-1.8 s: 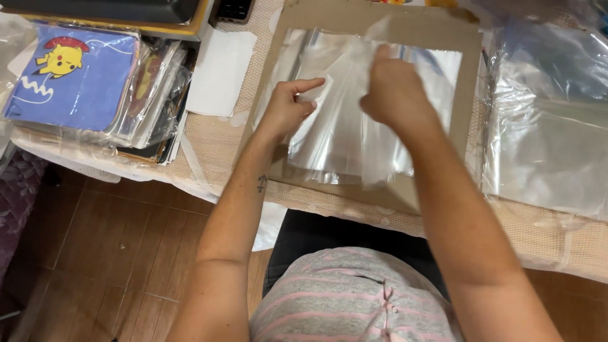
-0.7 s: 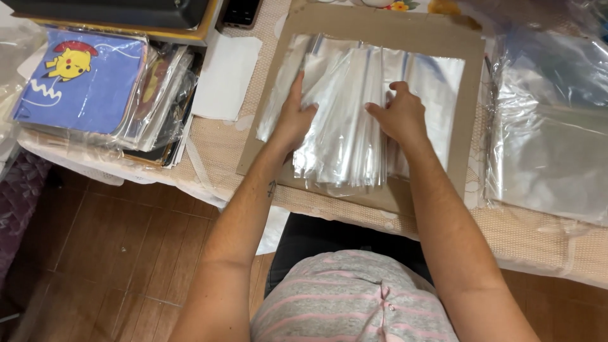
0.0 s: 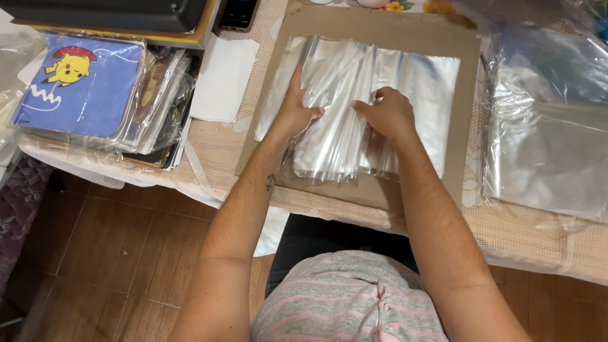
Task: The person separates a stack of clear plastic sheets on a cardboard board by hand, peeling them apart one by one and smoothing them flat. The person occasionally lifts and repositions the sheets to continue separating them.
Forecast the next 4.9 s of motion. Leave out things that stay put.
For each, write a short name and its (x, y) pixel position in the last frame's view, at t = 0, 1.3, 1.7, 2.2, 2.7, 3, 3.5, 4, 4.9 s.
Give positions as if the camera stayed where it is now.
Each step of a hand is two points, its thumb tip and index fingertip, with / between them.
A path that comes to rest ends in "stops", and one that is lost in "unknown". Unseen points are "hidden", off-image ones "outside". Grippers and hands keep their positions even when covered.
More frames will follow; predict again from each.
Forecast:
bunch of clear plastic sheets: (334, 114) (314, 81) stops
bunch of clear plastic sheets: (427, 114) (427, 114) (427, 114) (427, 119) (424, 111) (393, 102) (385, 103) stops
left hand: (323, 112)/(297, 64) (363, 80)/(381, 70) (368, 78)/(375, 75) (386, 99)/(395, 96) (384, 98)/(392, 86) (378, 74)/(383, 94) (371, 72)/(370, 70) (370, 81)/(369, 78) (363, 49)/(376, 78)
right hand: (356, 104)/(379, 98) (312, 109)/(321, 98) (346, 113)/(337, 106) (421, 90)/(454, 65) (430, 91)/(465, 55) (396, 60)/(375, 96) (416, 94)/(453, 56) (434, 90)/(451, 60) (394, 99)/(390, 99)

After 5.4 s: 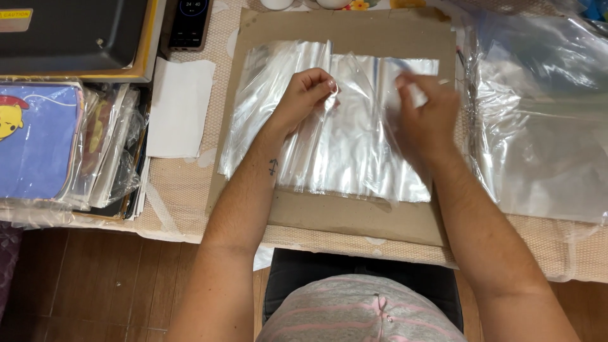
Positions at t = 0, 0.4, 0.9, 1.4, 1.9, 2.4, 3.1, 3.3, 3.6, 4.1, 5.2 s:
left hand: (338, 82)/(342, 86) (331, 79)/(328, 64) (327, 78)/(340, 70) (327, 89)/(343, 90) (351, 103)/(351, 104) (338, 79)/(334, 87) (342, 83)/(347, 96) (349, 86)/(348, 105) (349, 102)/(349, 105) (330, 77)/(330, 82) (348, 97)/(347, 104)
right hand: (397, 86)/(394, 80) (397, 99)/(433, 67) (409, 93)/(417, 89) (389, 103)/(385, 99) (357, 119)/(367, 123) (405, 96)/(425, 67) (384, 106)/(383, 84) (366, 120)/(358, 115) (358, 117)/(369, 105) (400, 100)/(422, 73) (358, 121)/(358, 117)

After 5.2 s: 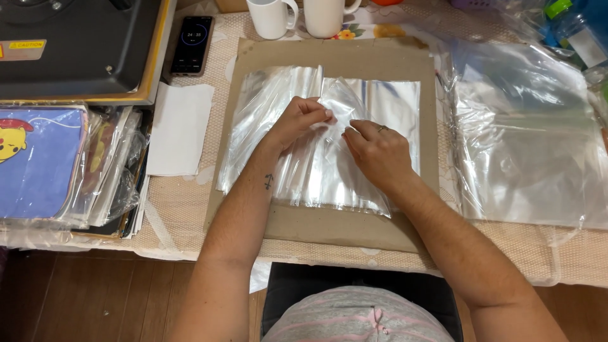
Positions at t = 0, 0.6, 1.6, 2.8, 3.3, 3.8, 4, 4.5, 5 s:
bunch of clear plastic sheets: (348, 147) (353, 145) (351, 147) (357, 145) (355, 145) (361, 146) (363, 145) (353, 148) (353, 149)
left hand: (337, 115)/(337, 121) (321, 104)/(322, 98) (340, 112)/(339, 120) (334, 117)/(339, 104) (329, 109)/(329, 117) (320, 107)/(324, 83) (328, 109)/(337, 102) (339, 112)/(338, 118) (340, 127)/(340, 123)
right hand: (348, 136)/(347, 132) (391, 113)/(404, 90) (353, 130)/(361, 136) (369, 118)/(373, 119) (399, 98)/(404, 83) (397, 115)/(413, 78) (393, 112)/(415, 78) (359, 130)/(363, 132) (348, 134)/(360, 131)

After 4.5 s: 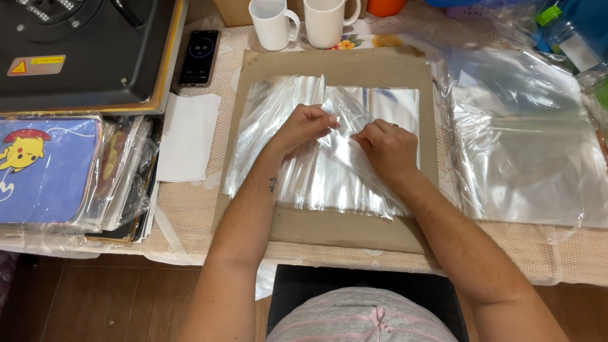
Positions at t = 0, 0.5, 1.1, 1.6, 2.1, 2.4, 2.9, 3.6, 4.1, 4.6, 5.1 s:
left hand: (341, 118)/(340, 124) (342, 132)/(342, 128) (333, 111)/(331, 119) (338, 119)/(330, 120) (323, 113)/(332, 102) (323, 112)/(333, 104) (331, 101)/(339, 116) (329, 107)/(326, 118) (331, 102)/(338, 116) (339, 121)/(339, 124) (328, 119)/(324, 100)
right hand: (360, 135)/(364, 137) (349, 138)/(361, 136) (395, 103)/(395, 100) (343, 144)/(342, 139) (391, 115)/(408, 88) (397, 117)/(413, 89) (362, 135)/(361, 105) (386, 119)/(413, 89) (371, 128)/(376, 99) (349, 149)/(344, 132) (393, 118)/(403, 93)

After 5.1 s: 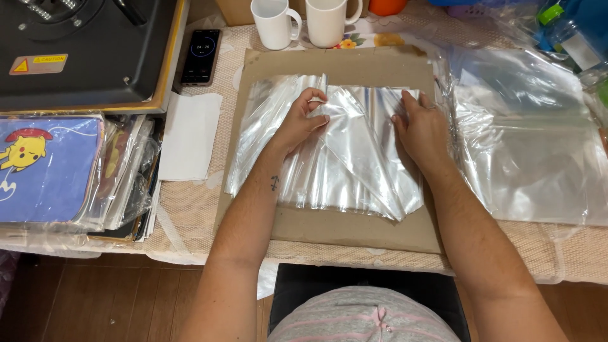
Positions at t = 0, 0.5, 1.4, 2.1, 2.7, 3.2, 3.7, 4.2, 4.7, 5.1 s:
left hand: (328, 119)/(324, 100) (331, 99)/(339, 118) (328, 118)/(329, 89) (339, 122)/(338, 124) (327, 113)/(322, 103) (324, 112)/(337, 108) (331, 99)/(337, 117) (329, 112)/(329, 115) (328, 110)/(326, 113) (331, 113)/(338, 107)
right hand: (394, 118)/(404, 92) (365, 129)/(363, 110) (390, 124)/(396, 95) (337, 168)/(338, 124) (393, 121)/(406, 86) (393, 123)/(410, 90) (365, 130)/(359, 110) (389, 119)/(407, 86) (389, 121)/(400, 93) (396, 123)/(423, 79)

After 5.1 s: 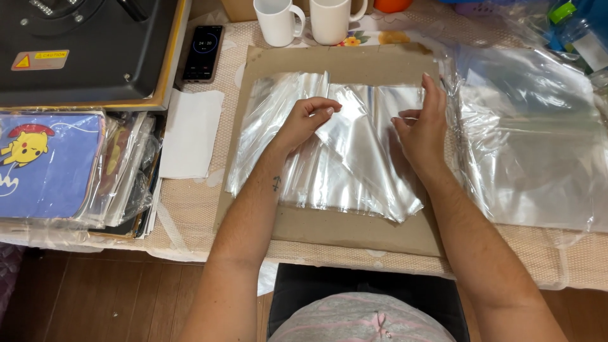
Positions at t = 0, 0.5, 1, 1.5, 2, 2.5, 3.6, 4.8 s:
bunch of clear plastic sheets: (365, 152) (360, 152) (364, 151) (362, 151) (360, 151) (358, 152) (290, 139) (282, 131)
left hand: (333, 110)/(340, 104) (340, 108)/(342, 122) (339, 112)/(337, 118) (320, 105)/(325, 92) (329, 95)/(338, 112) (335, 110)/(335, 103) (262, 70)/(282, 57) (351, 113)/(356, 103)
right hand: (399, 121)/(427, 76) (358, 137)/(348, 126) (393, 117)/(419, 81) (401, 117)/(421, 78) (369, 125)/(371, 89) (368, 132)/(367, 100) (319, 186)/(310, 169) (392, 122)/(412, 86)

